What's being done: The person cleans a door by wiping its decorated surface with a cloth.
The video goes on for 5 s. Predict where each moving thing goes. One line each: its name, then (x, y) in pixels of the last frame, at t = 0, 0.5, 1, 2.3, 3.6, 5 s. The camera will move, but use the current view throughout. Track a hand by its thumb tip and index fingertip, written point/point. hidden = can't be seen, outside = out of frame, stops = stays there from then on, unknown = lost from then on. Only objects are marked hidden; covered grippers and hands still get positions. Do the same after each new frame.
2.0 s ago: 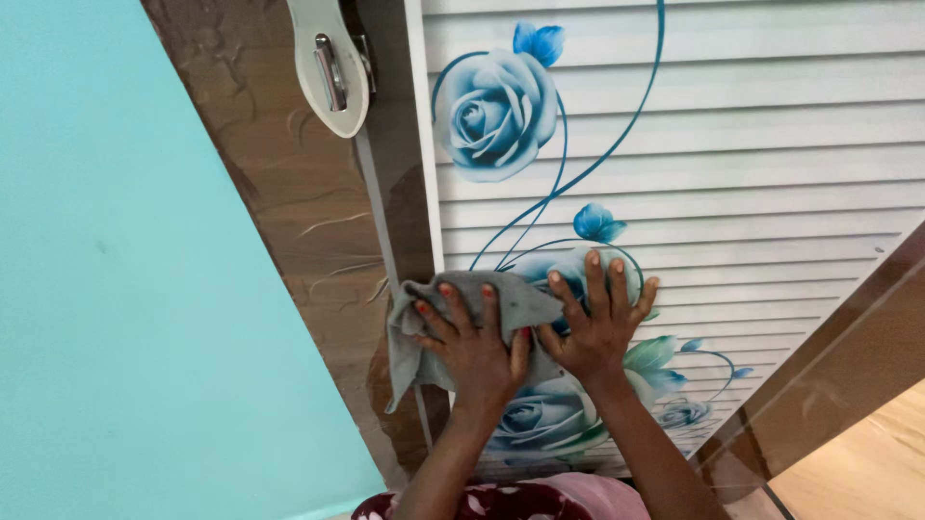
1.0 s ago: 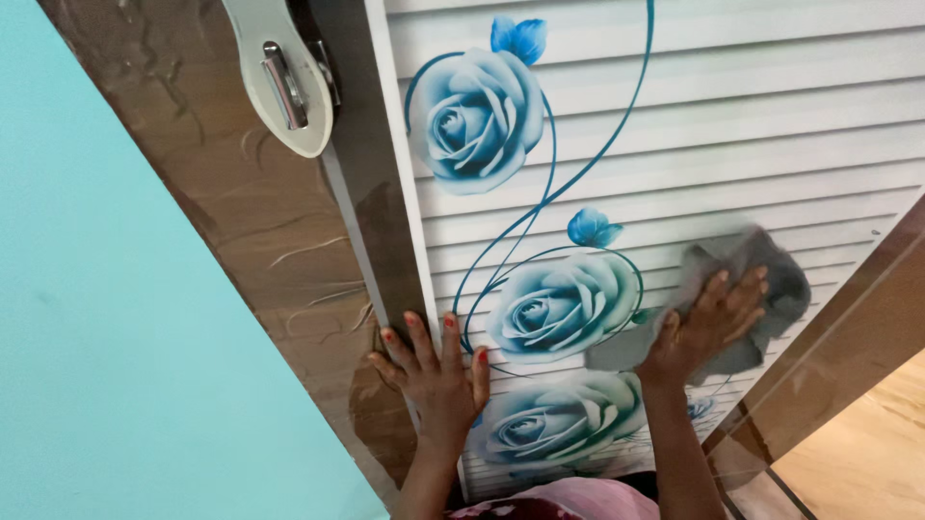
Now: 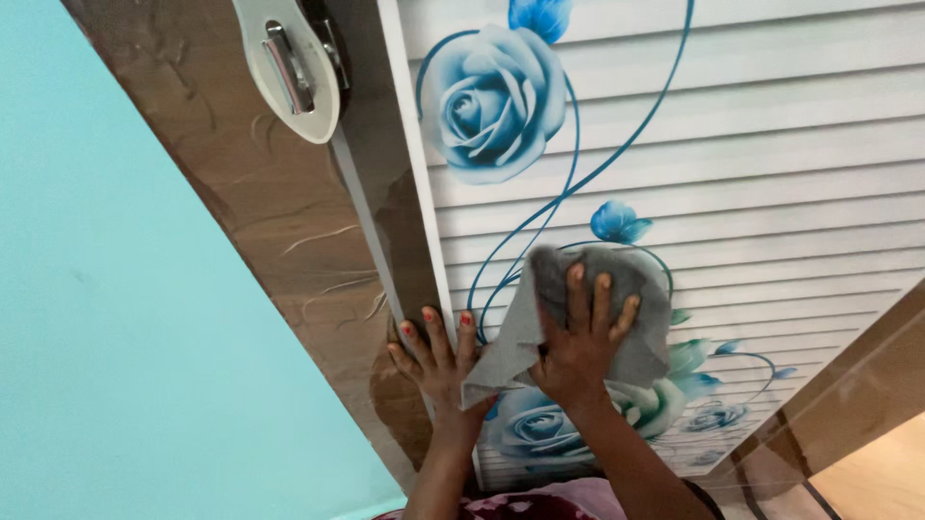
grey cleaning cloth: (581, 315) (714, 360) (534, 378) (707, 348) (542, 310) (456, 377)
left hand: (500, 347)/(464, 314) (485, 354)/(467, 322) (467, 376)/(458, 351) (441, 386)/(419, 364) (442, 381)/(421, 361) (446, 447)/(440, 409)
right hand: (530, 329)/(537, 288) (649, 351)/(712, 325) (503, 380)/(513, 350) (627, 347)/(653, 319) (493, 317)/(507, 278) (437, 407)/(437, 353)

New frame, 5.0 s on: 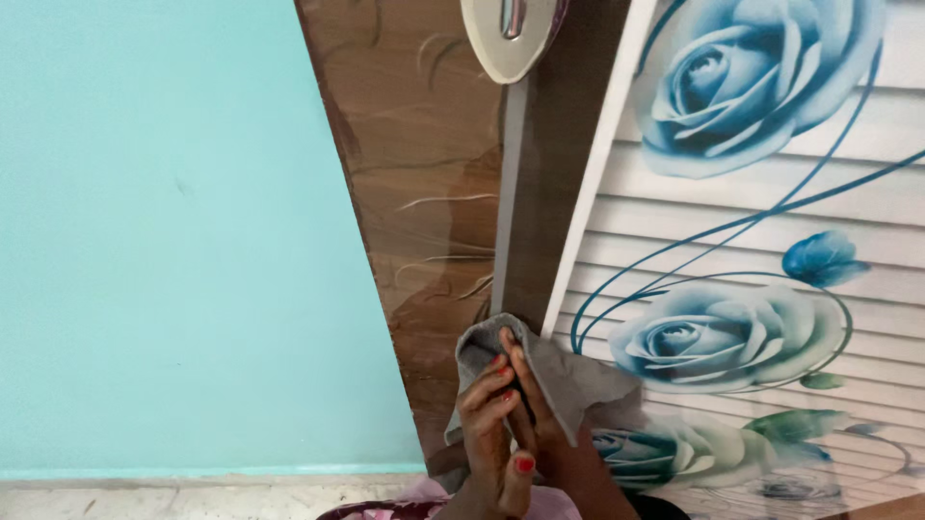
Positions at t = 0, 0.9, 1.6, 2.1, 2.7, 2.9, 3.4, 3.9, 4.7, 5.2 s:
grey cleaning cloth: (532, 381) (377, 383) (420, 381) (483, 402) (431, 379) (422, 378) (503, 387) (415, 365) (593, 416) (850, 416)
left hand: (513, 460)/(511, 414) (460, 361)/(409, 319) (485, 365)/(434, 325) (549, 400)/(466, 356) (512, 380)/(460, 332) (490, 375)/(401, 329) (586, 412)/(554, 352) (478, 355)/(412, 304) (609, 445)/(617, 398) (543, 381)/(522, 340)
right hand: (501, 406)/(518, 350) (712, 390)/(714, 377) (709, 392)/(701, 376) (717, 394)/(704, 378) (718, 407)/(698, 394) (720, 416)/(697, 398) (718, 411)/(697, 393) (699, 392)/(694, 378) (598, 468)/(571, 442) (844, 407)/outside

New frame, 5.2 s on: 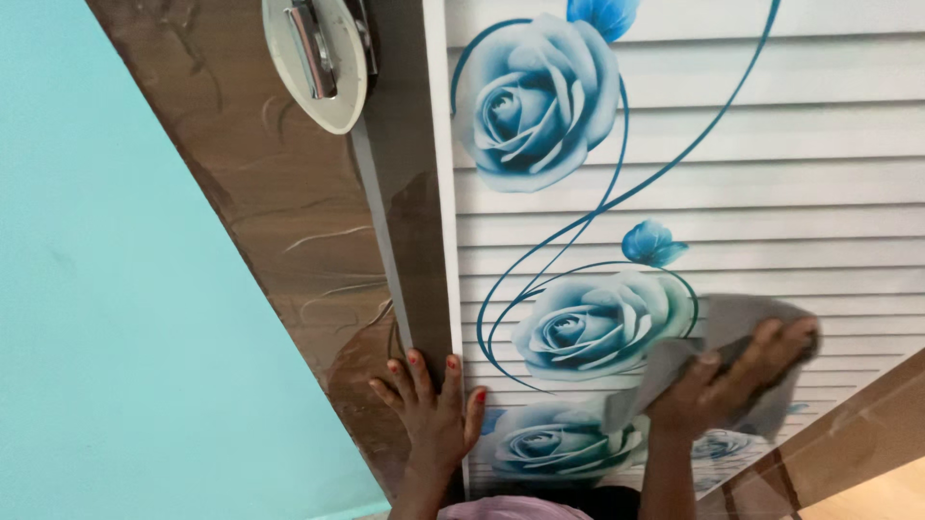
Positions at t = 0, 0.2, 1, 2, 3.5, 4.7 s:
grey cleaning cloth: (726, 364) (754, 386) (746, 370) (779, 387) (557, 412) (629, 151)
left hand: (478, 388)/(450, 352) (490, 390)/(449, 357) (492, 388)/(447, 357) (494, 390)/(448, 358) (482, 389)/(446, 355) (475, 363)/(443, 336)
right hand: (719, 357)/(774, 329) (705, 340)/(782, 337) (716, 354)/(778, 334) (756, 341)/(815, 340) (517, 399)/(531, 376) (528, 136)/(525, 44)

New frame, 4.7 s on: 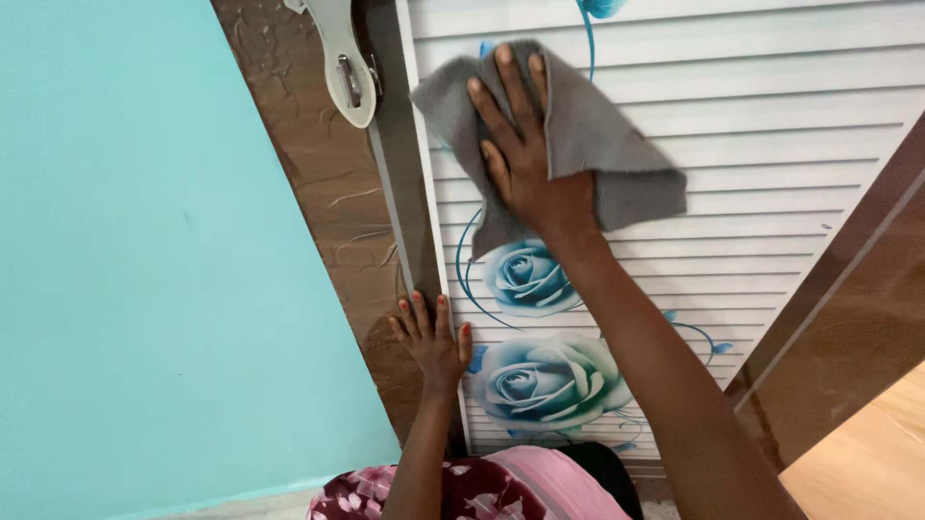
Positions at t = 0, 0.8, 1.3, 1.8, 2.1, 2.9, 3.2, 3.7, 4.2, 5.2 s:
grey cleaning cloth: (542, 144) (543, 322) (590, 219) (620, 87) (598, 117) (870, 102) (842, 192) (832, 246) (678, 80) (605, 107)
left hand: (464, 323)/(439, 297) (521, 159)/(507, 98) (509, 152)/(495, 92) (496, 176)/(443, 99) (496, 175)/(463, 100) (485, 162)/(473, 109) (486, 162)/(474, 109) (480, 161)/(471, 109) (474, 162)/(468, 108) (481, 188)/(458, 120)
right hand: (483, 138)/(471, 83) (504, 322)/(497, 292) (534, 204)/(539, 153) (540, 21)/(557, 33) (512, 96)/(532, 30) (837, 8)/outside (775, 165)/(838, 115) (650, 276)/(669, 249) (584, 32)/outside (566, 108)/(547, 36)

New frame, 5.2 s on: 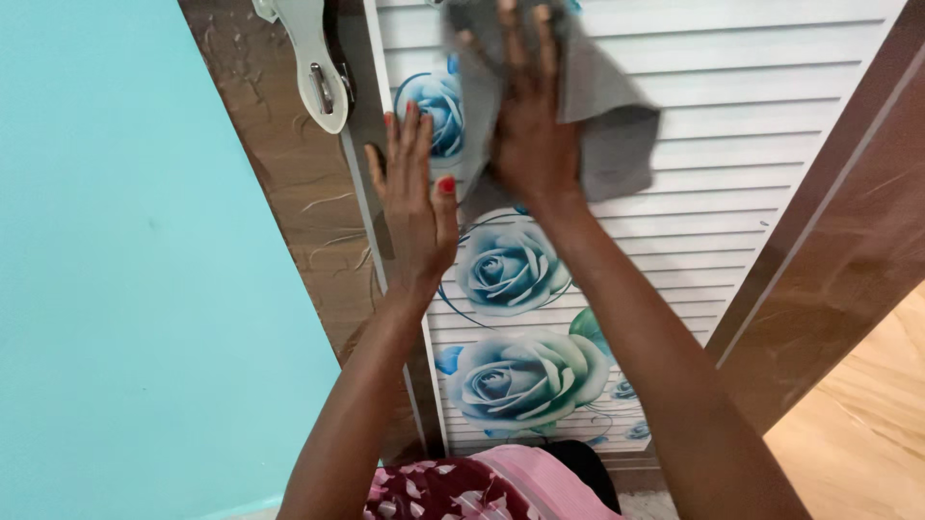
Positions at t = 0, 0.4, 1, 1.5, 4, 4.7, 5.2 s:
grey cleaning cloth: (546, 108) (458, 115) (538, 148) (567, 85) hidden (621, 220) (608, 130)
left hand: (440, 178)/(418, 119) (495, 165)/(446, 98) (612, 173)/(574, 121) (619, 115)/(596, 49) unknown
right hand: (515, 110)/(491, 48) (425, 139)/(396, 102) (630, 37)/outside (647, 35)/outside (726, 71)/(765, 10) (713, 117)/(729, 45) (703, 100)/(724, 45)

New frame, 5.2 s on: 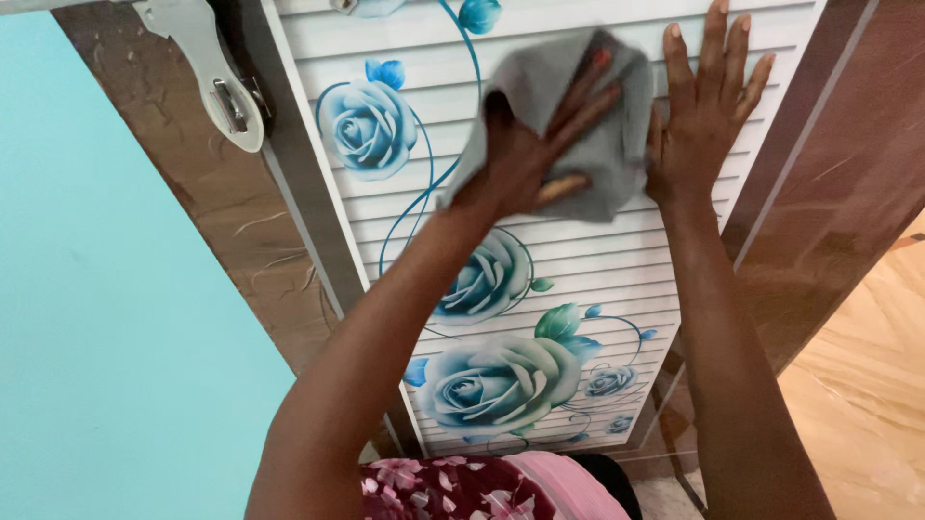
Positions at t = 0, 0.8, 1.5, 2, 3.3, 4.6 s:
grey cleaning cloth: (556, 127) (533, 238) (419, 130) (355, 136) (400, 146) (223, 193)
left hand: (586, 186)/(604, 96) (547, 274)/(573, 218) (486, 172)/(444, 83) (417, 174)/(368, 91) (459, 183)/(421, 102) (303, 194)/(227, 146)
right hand: (654, 90)/(671, 29) (648, 94)/(676, 34) (658, 94)/(686, 36) (448, 132)/(451, 73) (464, 128)/(462, 73) (461, 131)/(466, 74)

